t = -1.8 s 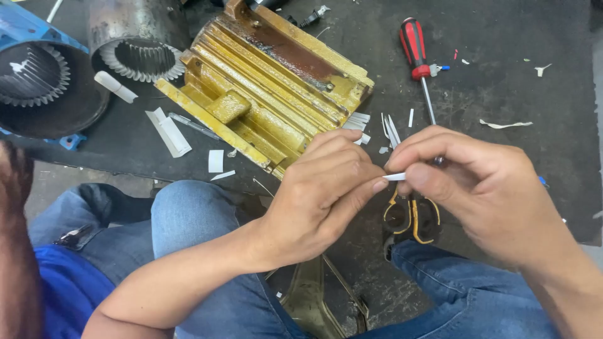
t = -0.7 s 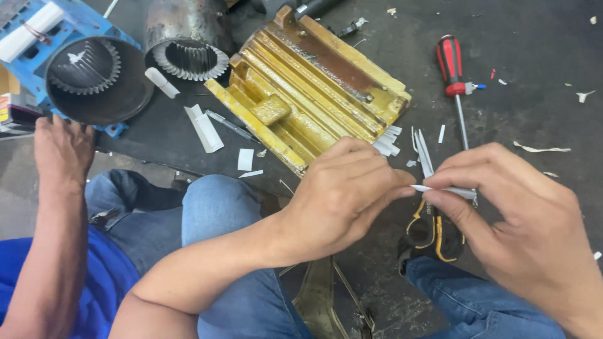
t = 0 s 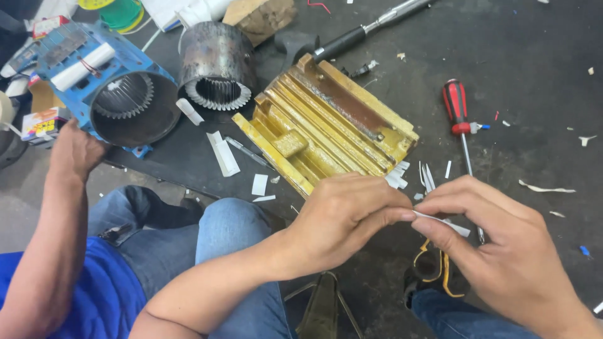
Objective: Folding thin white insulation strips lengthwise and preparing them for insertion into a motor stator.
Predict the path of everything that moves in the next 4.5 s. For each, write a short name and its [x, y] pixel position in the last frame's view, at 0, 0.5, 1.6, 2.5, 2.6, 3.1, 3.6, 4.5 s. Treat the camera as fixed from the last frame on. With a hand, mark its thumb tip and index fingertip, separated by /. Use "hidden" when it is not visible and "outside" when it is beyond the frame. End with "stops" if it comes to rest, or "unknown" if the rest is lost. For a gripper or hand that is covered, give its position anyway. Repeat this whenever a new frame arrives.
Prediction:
white insulation strip: [432, 219] [426, 218] [453, 242] [434, 225] [429, 224] [427, 222] [438, 220] [431, 225]
left hand: [412, 218]/[410, 212] [415, 217]/[411, 217] [420, 238]/[432, 239] [420, 231]/[429, 209] [420, 232]/[429, 211] [413, 227]/[423, 213] [418, 225]/[420, 208] [416, 223]/[425, 214]
right hand: [417, 226]/[417, 213] [417, 227]/[416, 220] [449, 246]/[434, 233] [424, 237]/[435, 210] [429, 230]/[436, 212] [430, 223]/[430, 215] [439, 229]/[442, 213] [442, 225]/[437, 221]

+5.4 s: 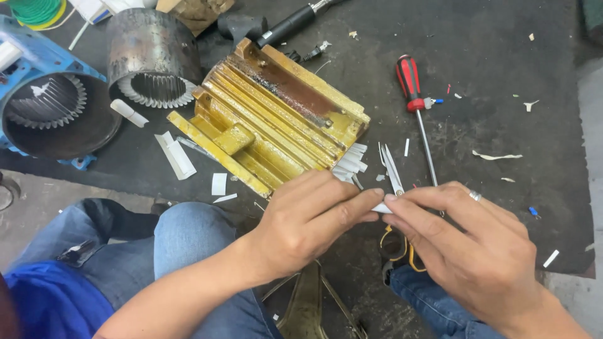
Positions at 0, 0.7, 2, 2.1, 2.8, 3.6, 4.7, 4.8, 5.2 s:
white insulation strip: [383, 207] [376, 208] [382, 191] [386, 192] [384, 192] [394, 175] hidden hidden hidden
white insulation strip: hidden hidden hidden hidden hidden hidden [359, 178] [369, 176] [412, 181]
left hand: [377, 211]/[377, 190] [365, 211]/[367, 199] [370, 204]/[366, 178] [363, 200]/[365, 183] [361, 195]/[365, 179] [357, 196]/[351, 143] [329, 162]/[330, 143] [327, 164]/[328, 146] [370, 219]/[374, 185]
right hand: [394, 211]/[390, 200] [394, 203]/[380, 201] [405, 197]/[403, 184] [400, 200]/[404, 185] [387, 202]/[391, 184] [419, 189]/[422, 177] [361, 186]/[370, 184] [375, 183]/[379, 183] [435, 197]/[431, 181]

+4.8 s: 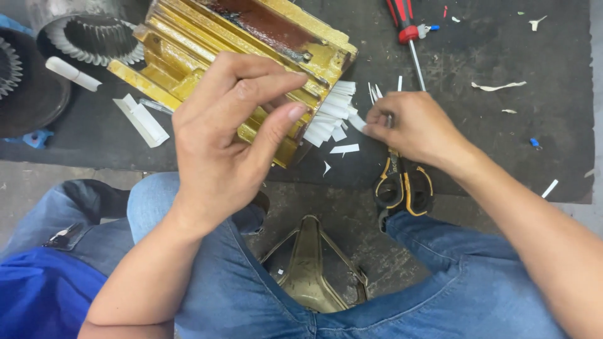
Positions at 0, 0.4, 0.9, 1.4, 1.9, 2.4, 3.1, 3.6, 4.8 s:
white insulation strip: [357, 122] [405, 119] [352, 134] [355, 132] [352, 131] [353, 139] [347, 146] [355, 151] [368, 159]
left hand: [301, 102]/[301, 79] [358, 163]/[360, 121] [354, 150]/[353, 140] [336, 128]/[349, 136] [340, 138]/[355, 130] [347, 156]/[356, 122] [338, 146]/[341, 148] [349, 156]/[352, 154] [362, 165]/[364, 168]
right hand: [365, 129]/[369, 129] [431, 135]/[426, 117] [383, 141]/[389, 90] [353, 156]/[360, 114] [358, 139]/[364, 111] [366, 139]/[365, 130] [351, 149]/[356, 153] [358, 159]/[361, 161] [375, 163]/[366, 164]

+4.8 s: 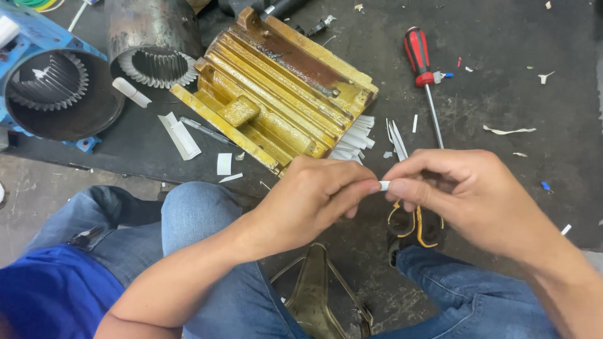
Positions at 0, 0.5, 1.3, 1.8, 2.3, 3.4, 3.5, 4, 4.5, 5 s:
white insulation strip: [384, 186] [390, 182] [388, 181] [384, 167] [396, 171] [396, 179] [392, 176] [414, 164] [400, 167] [388, 172]
left hand: [379, 189]/[380, 192] [388, 194]/[394, 187] [382, 191]/[385, 187] [375, 181]/[378, 165] [375, 177]/[386, 166] [378, 184]/[387, 188] [378, 181]/[388, 185] [381, 182]/[397, 196] [371, 174]/[377, 158] [376, 185]/[383, 160]
right hand: [390, 190]/[382, 191] [402, 180]/[401, 185] [397, 179]/[400, 183] [415, 159]/[418, 166] [405, 166]/[408, 169] [396, 183]/[392, 178] [397, 177]/[402, 181] [405, 175]/[390, 156] [392, 182]/[391, 146] [395, 184]/[396, 160]

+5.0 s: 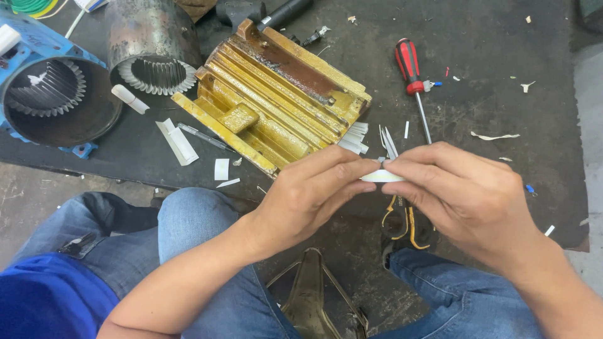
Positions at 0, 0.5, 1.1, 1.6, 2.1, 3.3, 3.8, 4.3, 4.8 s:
white insulation strip: [382, 176] [379, 181] [379, 190] [389, 182] [380, 186] [388, 172] [387, 172] [381, 172] [393, 163]
left hand: [371, 188]/[377, 164] [372, 191]/[374, 172] [364, 193]/[368, 179] [375, 186]/[377, 163] [369, 189]/[371, 173] [369, 176]/[367, 159] [373, 190]/[373, 161] [367, 173]/[372, 163] [379, 179]/[372, 155]
right hand: [388, 187]/[389, 164] [380, 188]/[383, 170] [380, 190]/[380, 183] [386, 196]/[387, 173] [393, 184]/[387, 178] [393, 182]/[395, 162] [398, 179]/[396, 158] [392, 178]/[386, 159] [405, 167]/[400, 146]

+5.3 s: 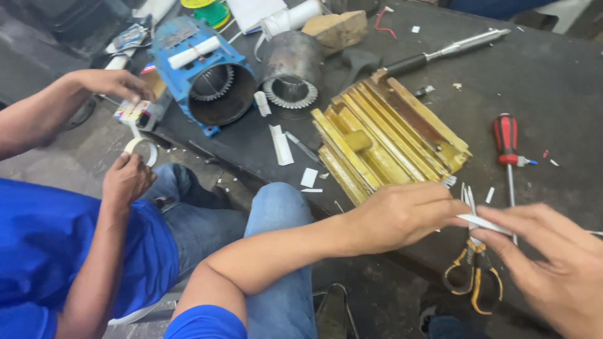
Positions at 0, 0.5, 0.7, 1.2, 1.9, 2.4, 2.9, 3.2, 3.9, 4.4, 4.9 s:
white insulation strip: [483, 223] [489, 203] [471, 191] hidden hidden hidden hidden hidden hidden hidden hidden
white insulation strip: hidden hidden hidden hidden hidden [469, 191] [464, 184] [458, 185] [464, 185] stops
curved white insulation strips: hidden hidden hidden hidden [431, 206] [467, 208] [448, 211] [448, 211] [448, 211] [447, 201] [448, 210]
left hand: [460, 221]/[469, 207] [454, 221]/[456, 159] [428, 158]/[433, 130] [428, 165]/[434, 149] [434, 167]/[439, 156] [432, 167]/[436, 155] [433, 168]/[435, 155] [431, 166]/[436, 154] [430, 275]/[424, 272] [410, 259]/[402, 244] [408, 288]/[400, 269]
right hand: [476, 231]/[480, 208] [520, 216]/[530, 212] [491, 201]/[494, 200] [461, 186]/[468, 180] [424, 212]/[432, 213] [480, 228]/[486, 234] [481, 225]/[484, 218] [463, 186]/[476, 182] [464, 218]/[457, 213] [450, 221]/[441, 220] [470, 238]/[468, 225]

